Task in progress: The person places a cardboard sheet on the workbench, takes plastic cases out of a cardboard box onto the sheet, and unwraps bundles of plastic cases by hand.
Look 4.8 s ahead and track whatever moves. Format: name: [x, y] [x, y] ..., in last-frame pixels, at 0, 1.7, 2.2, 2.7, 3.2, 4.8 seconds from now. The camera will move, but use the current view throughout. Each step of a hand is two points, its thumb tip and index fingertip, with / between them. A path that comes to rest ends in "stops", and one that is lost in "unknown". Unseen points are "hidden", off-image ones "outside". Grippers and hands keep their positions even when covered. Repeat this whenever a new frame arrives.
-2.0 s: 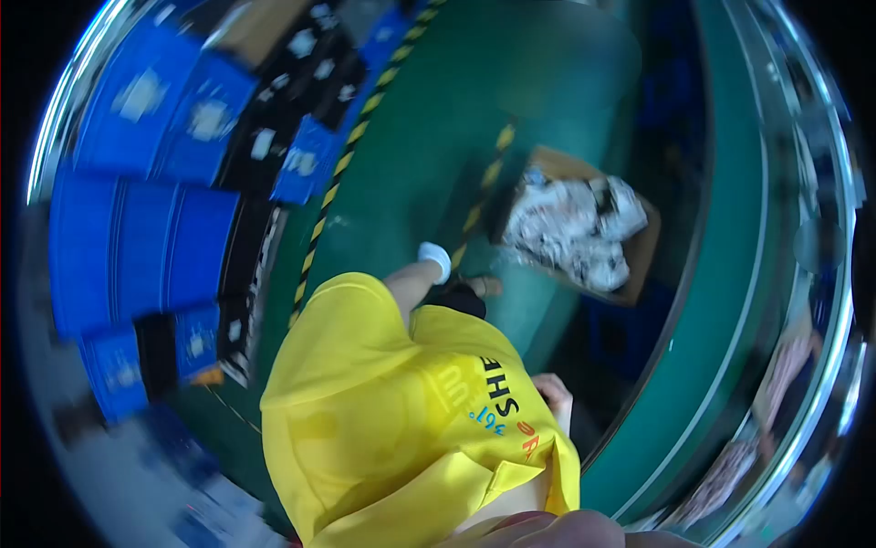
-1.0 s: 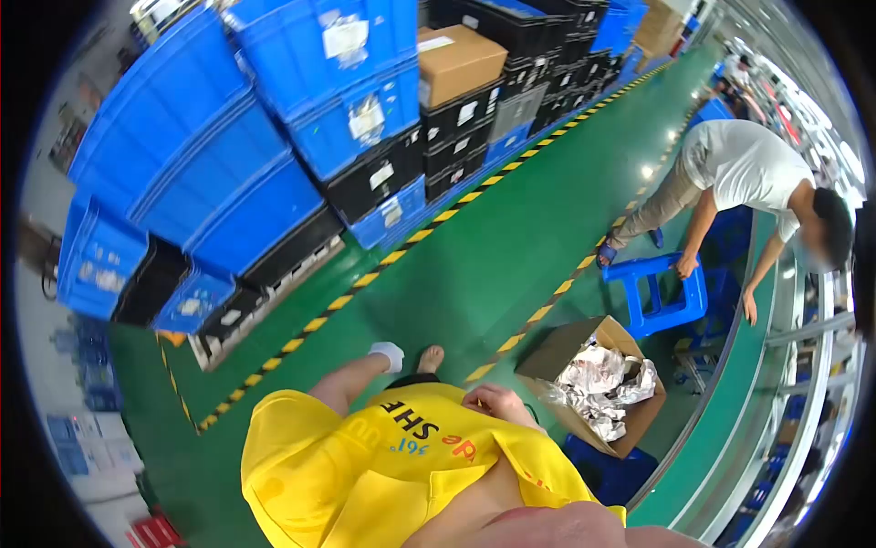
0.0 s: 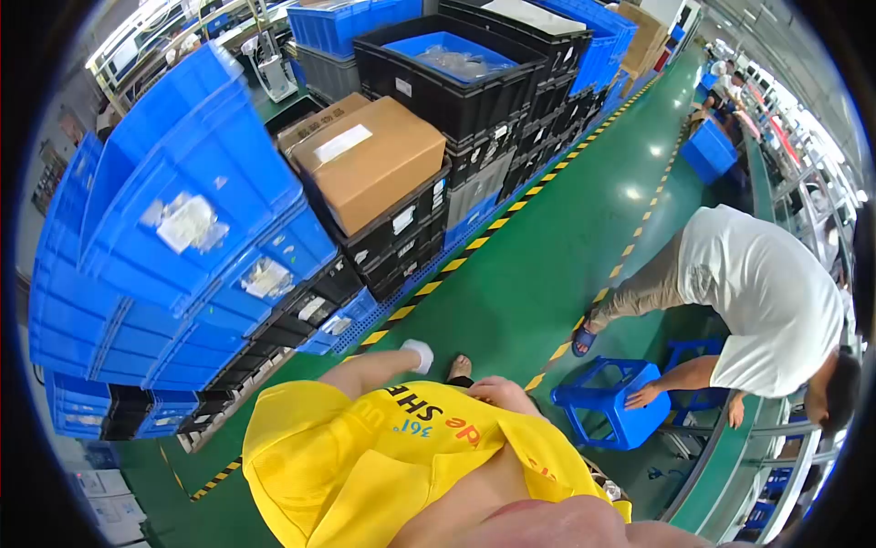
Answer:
white cover sheet: [534, 16] outside outside [544, 18] [535, 10] [698, 53]
left hand: [420, 367]/[420, 365] outside outside [566, 0]/[563, 1] [575, 26]/[576, 20] [658, 171]/[658, 174]
right hand: [470, 403]/[464, 397] [551, 97]/[552, 100] [553, 109]/[554, 112] [564, 125]/[564, 130] [577, 153]/[578, 160] [732, 91]/[729, 89]

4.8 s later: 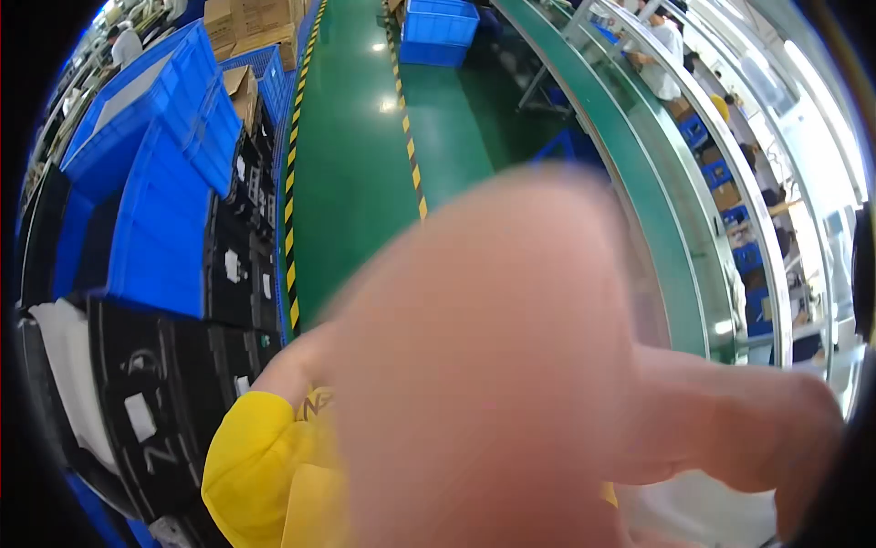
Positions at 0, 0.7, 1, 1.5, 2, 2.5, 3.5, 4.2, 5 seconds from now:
flat brown cardboard sheet: hidden outside outside outside outside [510, 5] [466, 245] outside outside
left hand: [407, 323]/[409, 312] [378, 123]/[372, 128] [508, 40]/[505, 42] outside outside [504, 6]/[501, 11] [457, 190]/[448, 195] outside outside
right hand: outside/[577, 547] outside outside [574, 28]/[575, 27] [559, 27]/[559, 29] [531, 13]/[533, 14] [359, 234]/[352, 241] outside outside

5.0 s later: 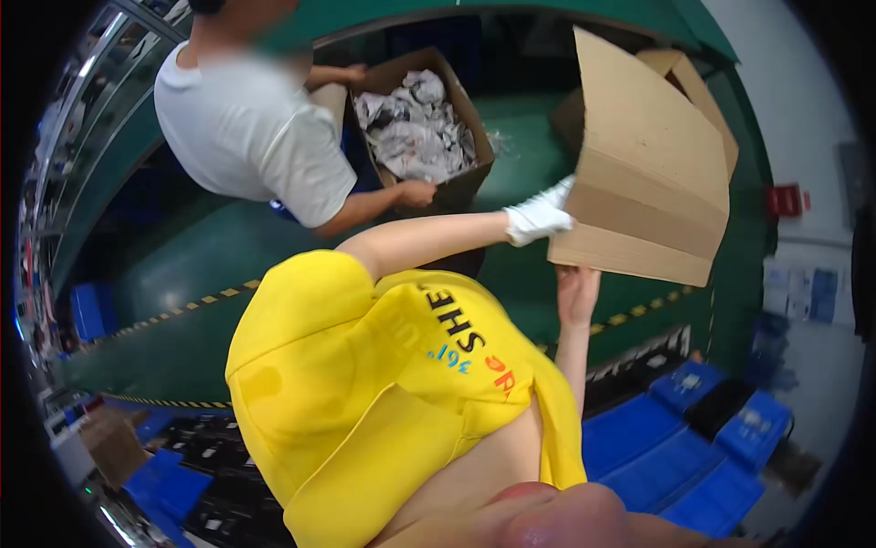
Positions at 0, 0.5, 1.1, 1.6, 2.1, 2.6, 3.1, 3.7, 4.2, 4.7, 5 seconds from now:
flat brown cardboard sheet: [646, 167] outside [484, 3] outside stops
bunch of pink plastic cases: hidden [654, 125] [654, 125] [654, 125] [647, 131] [644, 132] [639, 133] [653, 122] [677, 120] [669, 5] outside
left hand: [570, 222]/[586, 169] [455, 12]/[449, 1] outside [667, 137]/[670, 135] [639, 146]/[640, 142] [642, 124]/[629, 110] [633, 132]/[618, 127] [654, 124]/[635, 127] [672, 130]/[664, 138] [667, 10]/[664, 17] outside
right hand: [585, 260]/[593, 238] [625, 165]/[630, 160] [677, 151]/[682, 142] [651, 153]/[657, 156] [651, 147]/[659, 153] [648, 156]/[639, 175] [645, 147]/[630, 155] [648, 141]/[632, 138] [671, 140]/[661, 134] [659, 25]/[648, 18] outside

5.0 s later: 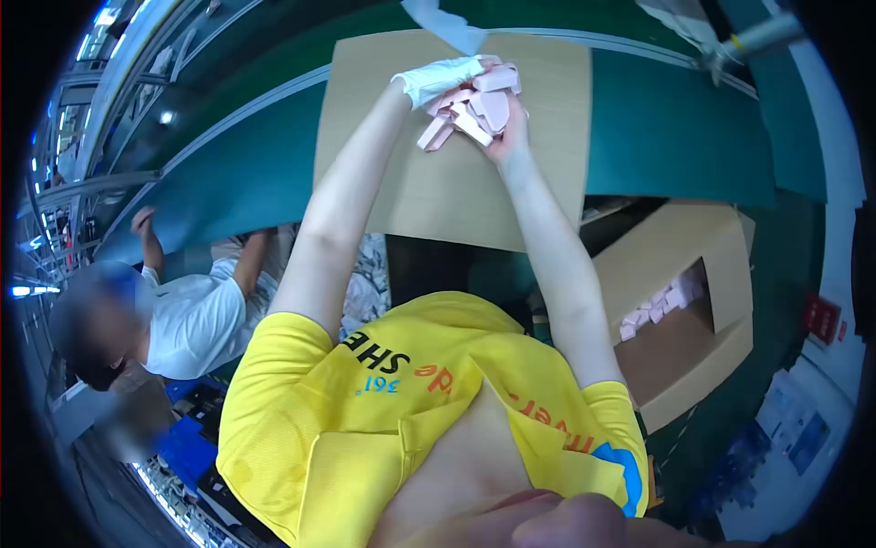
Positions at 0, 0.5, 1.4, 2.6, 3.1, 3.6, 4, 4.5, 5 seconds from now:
flat brown cardboard sheet: [454, 144] [454, 144] [414, 138] [379, 149] stops
bunch of pink plastic cases: [472, 110] [434, 89] [379, 114] stops
small clear plastic wrapper: hidden hidden [451, 71] [392, 71] [375, 84] [345, 98] [325, 308] hidden hidden
left hand: [490, 42]/[503, 54] [386, 77]/[366, 59] [308, 153]/[288, 149] [357, 64]/[349, 60] [344, 88]/[330, 68] [342, 103]/[342, 75] [352, 311]/[349, 297] [322, 291]/[311, 296] [544, 385]/[535, 384]
right hand: [509, 74]/[492, 66] [489, 94]/[517, 70] [445, 78]/[459, 76] [399, 64]/[395, 58] [402, 74]/[404, 73] [361, 72]/[368, 62] [466, 222]/[461, 203] [588, 319]/[598, 303] [598, 415]/[598, 408]

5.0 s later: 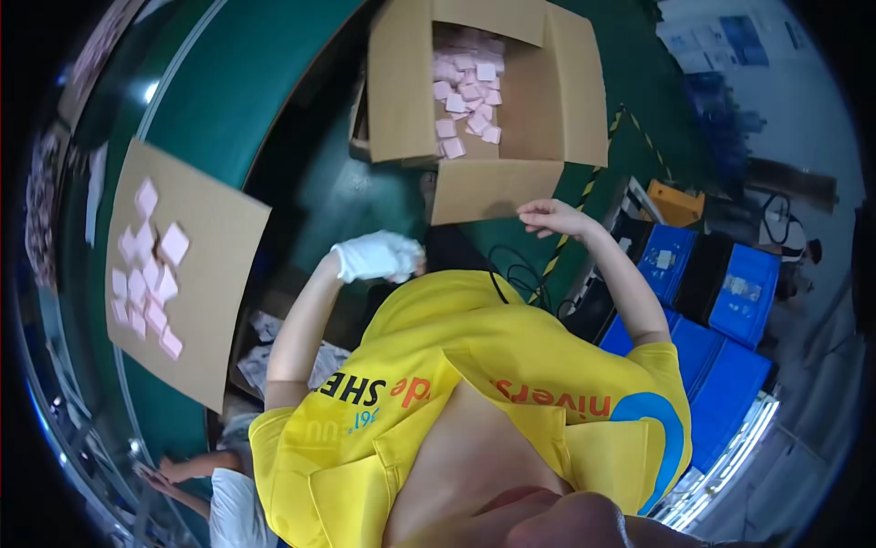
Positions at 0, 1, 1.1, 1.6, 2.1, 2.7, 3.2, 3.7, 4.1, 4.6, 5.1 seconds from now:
bunch of pink plastic cases: [465, 116] [456, 125] [459, 118] [452, 143] [455, 152] [462, 159] [464, 144] [519, 35] [119, 215] [165, 310] [147, 322]
left hand: [417, 264]/[419, 271] [453, 121]/[432, 108] [448, 101]/[425, 93] [449, 115]/[434, 117] [460, 122]/[443, 128] [474, 127]/[454, 133] [482, 115]/[471, 123] [510, 49]/[492, 30] [95, 272]/[94, 264] [135, 336]/[128, 344] [116, 288]/[120, 273]
right hand: [522, 216]/[521, 211] [452, 118]/[458, 111] [467, 110]/[483, 97] [469, 132]/[478, 133] [471, 130]/[496, 146] [477, 142]/[477, 159] [485, 114]/[471, 125] [538, 31]/[509, 28] [103, 233]/[102, 243] [123, 311]/[130, 307] [131, 280]/[114, 288]

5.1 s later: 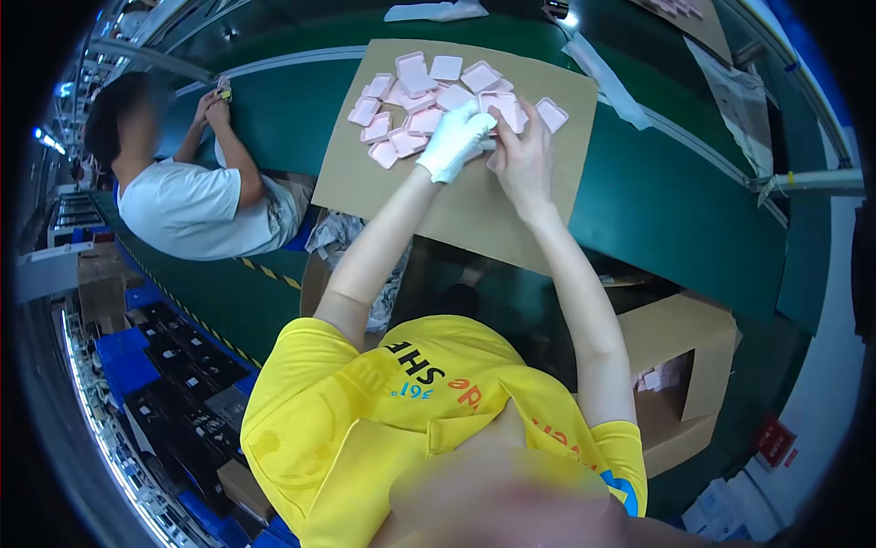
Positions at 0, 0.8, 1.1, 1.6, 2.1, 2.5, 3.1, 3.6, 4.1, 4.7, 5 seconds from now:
crumpled white wrapping paper: hidden hidden hidden hidden [297, 249] [318, 240] [275, 250] [290, 257] [317, 257] [321, 258] [339, 276]
left hand: [491, 111]/[495, 106] [435, 115]/[457, 118] [455, 169]/[463, 175] [401, 215]/[399, 211] [385, 314]/[386, 315] [330, 232]/[325, 231] [337, 256]/[344, 250] [329, 261]/[335, 260] [341, 261]/[345, 261] [331, 278]/[321, 276] [379, 325]/[380, 330]
right hand: [501, 137]/[494, 111] [464, 150]/[470, 102] [540, 126]/[534, 93] [506, 123]/[473, 99] [425, 263]/[404, 258] [401, 260]/[389, 259] [346, 251]/[347, 241] [321, 288]/[321, 267] [285, 281]/[285, 274] [394, 256]/[368, 238] [481, 340]/[466, 333]

